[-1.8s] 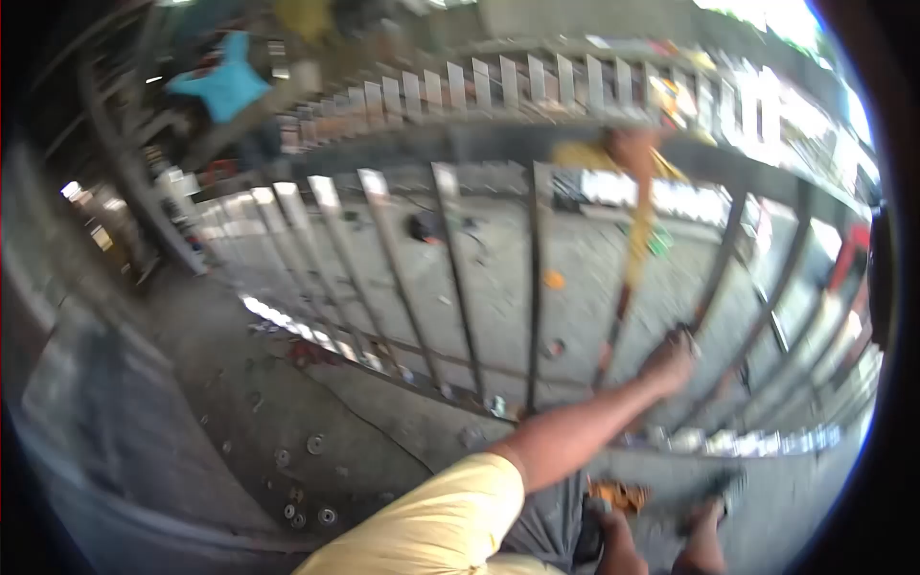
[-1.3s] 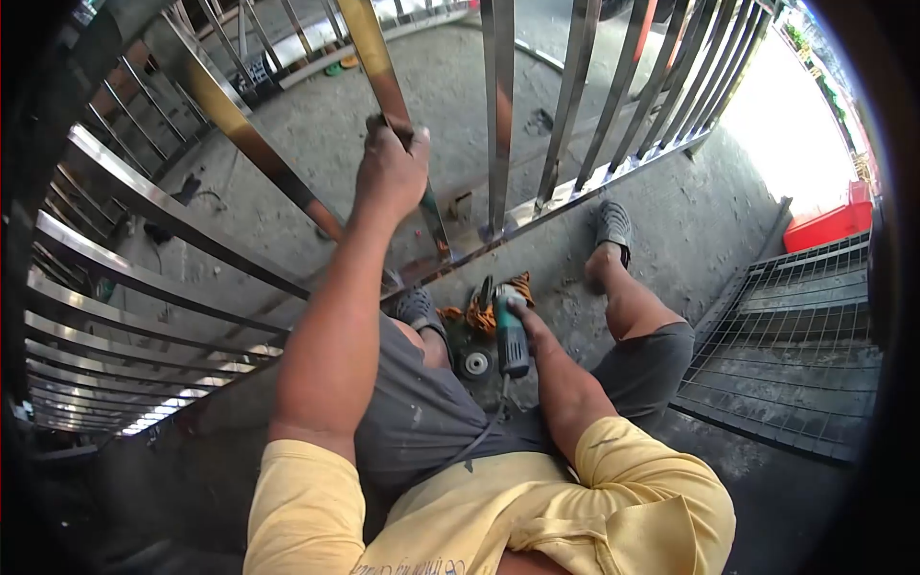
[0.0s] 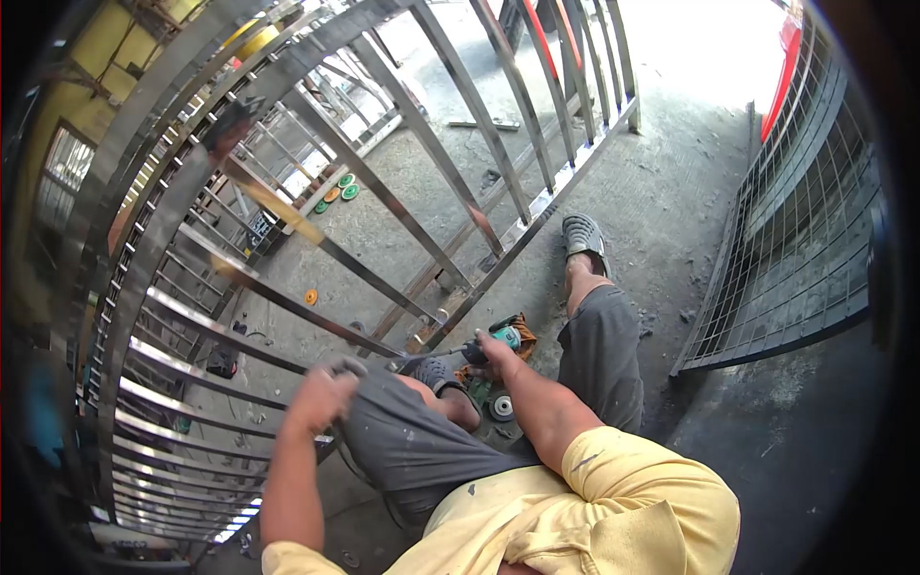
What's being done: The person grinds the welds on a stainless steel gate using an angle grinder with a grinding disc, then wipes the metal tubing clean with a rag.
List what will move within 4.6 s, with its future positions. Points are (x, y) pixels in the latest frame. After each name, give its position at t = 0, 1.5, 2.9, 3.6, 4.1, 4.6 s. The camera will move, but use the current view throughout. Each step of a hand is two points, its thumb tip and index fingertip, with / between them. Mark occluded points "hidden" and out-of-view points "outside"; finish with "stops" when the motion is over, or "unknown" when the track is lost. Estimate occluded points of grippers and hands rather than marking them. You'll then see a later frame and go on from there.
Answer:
teal angle grinder: (496, 342) (469, 237) hidden hidden hidden hidden
left hand: (355, 381)/(363, 378) (157, 156)/(175, 178) (359, 21)/(333, 59) outside outside outside
right hand: (476, 330)/(469, 344) (509, 252)/(513, 242) (758, 94)/(772, 124) (741, 7)/(748, 19) (751, 40)/(753, 45) outside

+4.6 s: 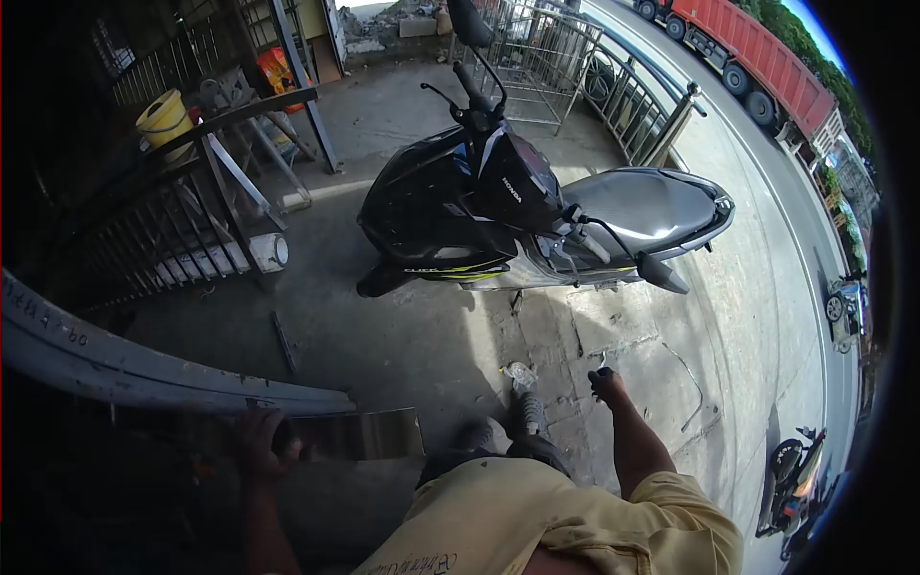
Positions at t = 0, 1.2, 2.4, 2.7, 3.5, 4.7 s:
long stainless steel railing panel with extended top rail: (137, 237) (137, 237) (137, 237) (137, 237) (137, 237) (85, 180)
left hand: (298, 441)/(278, 412) (253, 414)/(232, 409) (252, 419)/(220, 435) (251, 419)/(218, 436) (215, 341)/(208, 349) (221, 330)/(227, 344)
right hand: (590, 374)/(593, 381) (387, 255)/(390, 249) (313, 330)/(318, 330) (299, 341)/(303, 339) (281, 256)/(286, 255) (255, 98)/(259, 89)

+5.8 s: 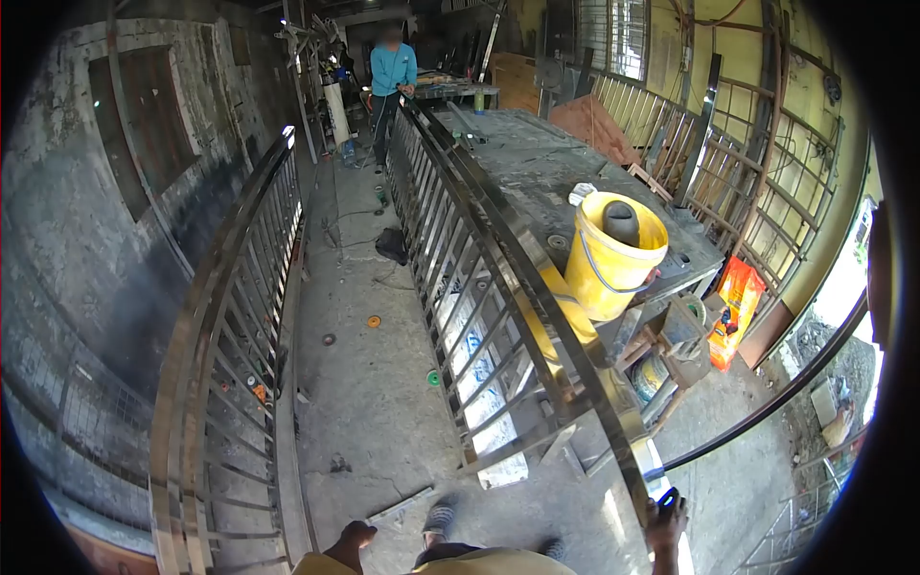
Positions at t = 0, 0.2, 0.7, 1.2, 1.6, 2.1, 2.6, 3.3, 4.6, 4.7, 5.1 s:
long stainless steel railing panel with extended top rail: (450, 230) (710, 329) (687, 315) (649, 413) (650, 466) (695, 496) (765, 490) hidden hidden hidden outside
left hand: (376, 529)/(368, 538) (438, 544)/(426, 552) (474, 554)/(462, 558) outside outside (677, 554)/(652, 550) stops
right hand: (649, 504)/(667, 499) (649, 520)/(671, 500) (654, 537)/(675, 505) (667, 554)/(682, 511) (679, 552)/(680, 521) (683, 541)/(677, 527) (682, 548)/(671, 545) (685, 548)/(683, 561) (684, 547)/(678, 559) (683, 546)/(674, 557) (685, 547)/(675, 551)

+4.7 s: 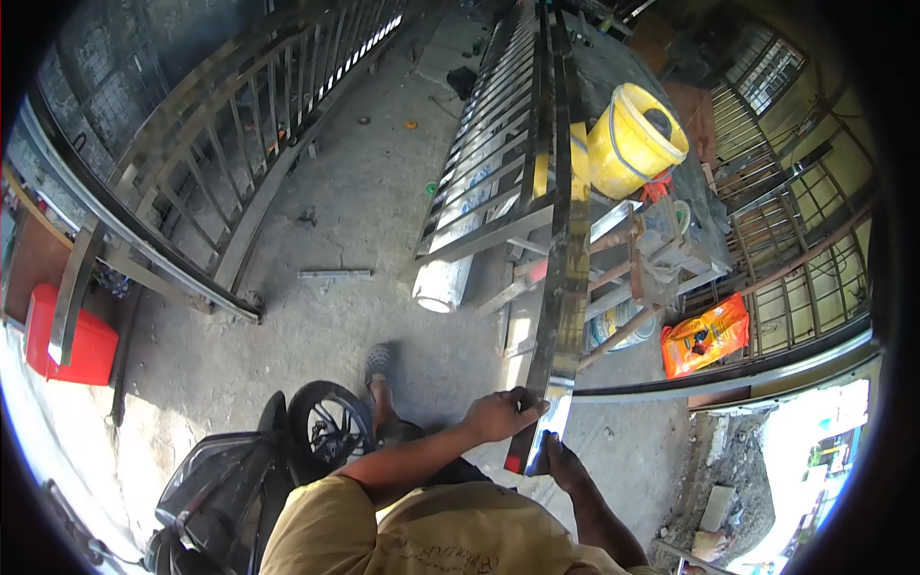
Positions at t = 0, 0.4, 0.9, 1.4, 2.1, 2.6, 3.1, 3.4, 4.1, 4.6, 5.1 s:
long stainless steel railing panel with extended top rail: (506, 132) (498, 160) (522, 140) (541, 119) (546, 123) (535, 120) (539, 144) (537, 135) (541, 128) (525, 144) (512, 104)
left hand: (544, 407)/(523, 402) (547, 405)/(527, 408) (544, 433)/(539, 423) (542, 433)/(542, 413) (542, 434)/(545, 418) (540, 435)/(544, 419) (543, 434)/(547, 418) (540, 435)/(545, 417) (543, 436)/(546, 417) (525, 436)/(531, 433) (490, 358)/(507, 374)
right hand: (551, 434)/(535, 447) (553, 435)/(539, 442) (549, 436)/(539, 446) (544, 437)/(549, 432) (543, 437)/(544, 432) (537, 438)/(532, 434) (544, 437)/(531, 442) (544, 437)/(531, 444) (546, 439)/(535, 438) (537, 442)/(527, 435) (537, 432)/(521, 454)

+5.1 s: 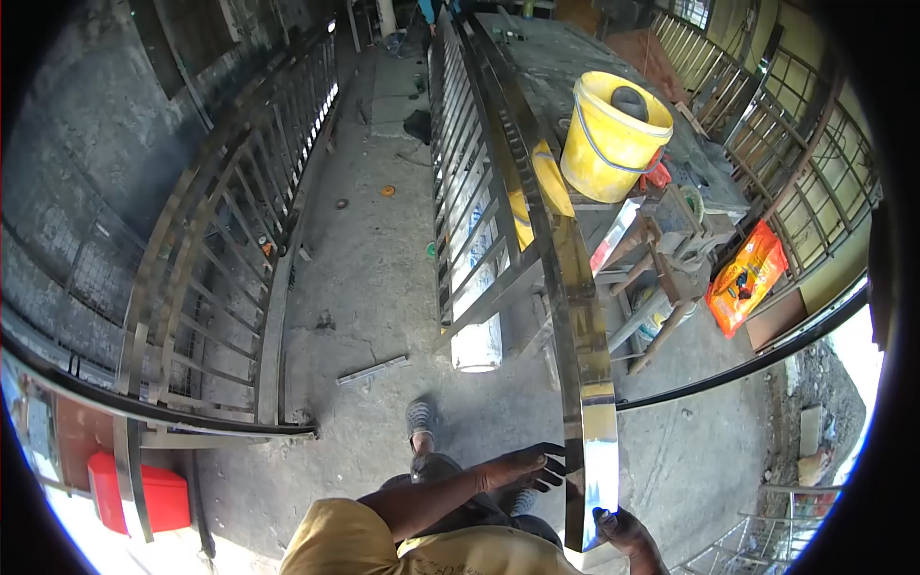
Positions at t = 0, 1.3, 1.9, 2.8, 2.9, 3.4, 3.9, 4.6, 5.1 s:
long stainless steel railing panel with extended top rail: (474, 170) (483, 203) (491, 198) (429, 82) (380, 51) (397, 25) outside outside (283, 5)
left hand: (543, 456)/(565, 455) (409, 339)/(419, 350) (447, 340)/(454, 331) (344, 302)/(356, 293) (325, 289)/(338, 279) (312, 230)/(327, 216) (281, 133)/(282, 108) (145, 96)/(157, 79) (123, 115)/(135, 81)
right hand: (606, 509)/(597, 524) (634, 460)/(647, 461) (652, 384)/(661, 396) (479, 237)/(490, 230) (550, 186)/(539, 172) (648, 128)/(642, 127) (711, 62)/(696, 53) (517, 85)/(513, 81) (423, 188)/(423, 184)

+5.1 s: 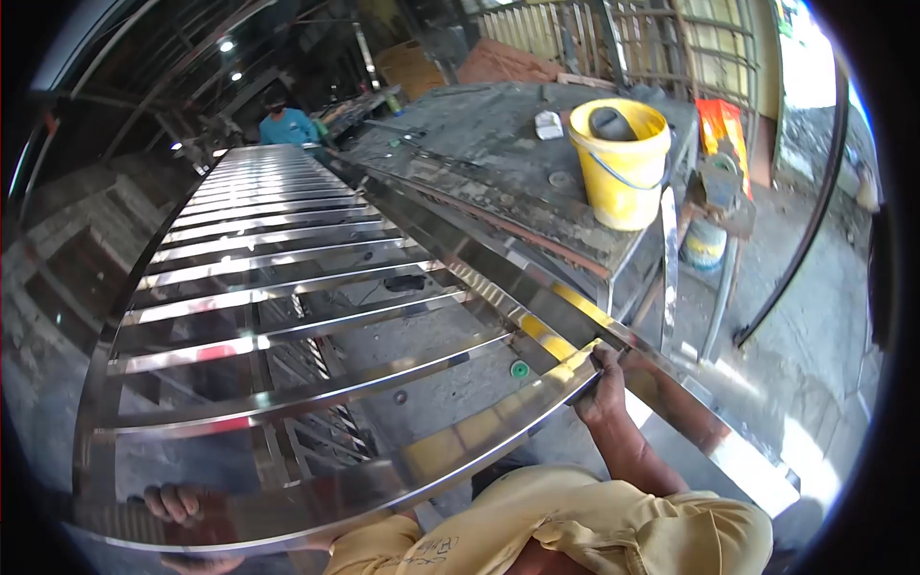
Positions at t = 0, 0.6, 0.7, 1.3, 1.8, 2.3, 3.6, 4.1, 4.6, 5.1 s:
long stainless steel railing panel with extended top rail: (266, 252) (301, 310) (311, 321) (363, 302) (368, 281) (404, 304) (435, 283) (447, 290) (465, 303) (473, 333)
left hand: (177, 567)/(138, 511) (174, 493)/(167, 421) (191, 495)/(188, 420) (392, 412)/(380, 360) (504, 404)/(497, 385) (527, 413)/(525, 393) (438, 321)/(439, 302) (479, 341)/(483, 326) (477, 354)/(479, 355) (463, 334)/(464, 334)
right hand: (598, 347)/(586, 343) (523, 424)/(511, 424) (510, 427)/(503, 427) (506, 400)/(496, 395) (522, 393)/(516, 392) (524, 397)/(521, 395) (520, 366)/(536, 359) (514, 394)/(542, 376) (498, 390)/(539, 382) (483, 361)/(518, 358)

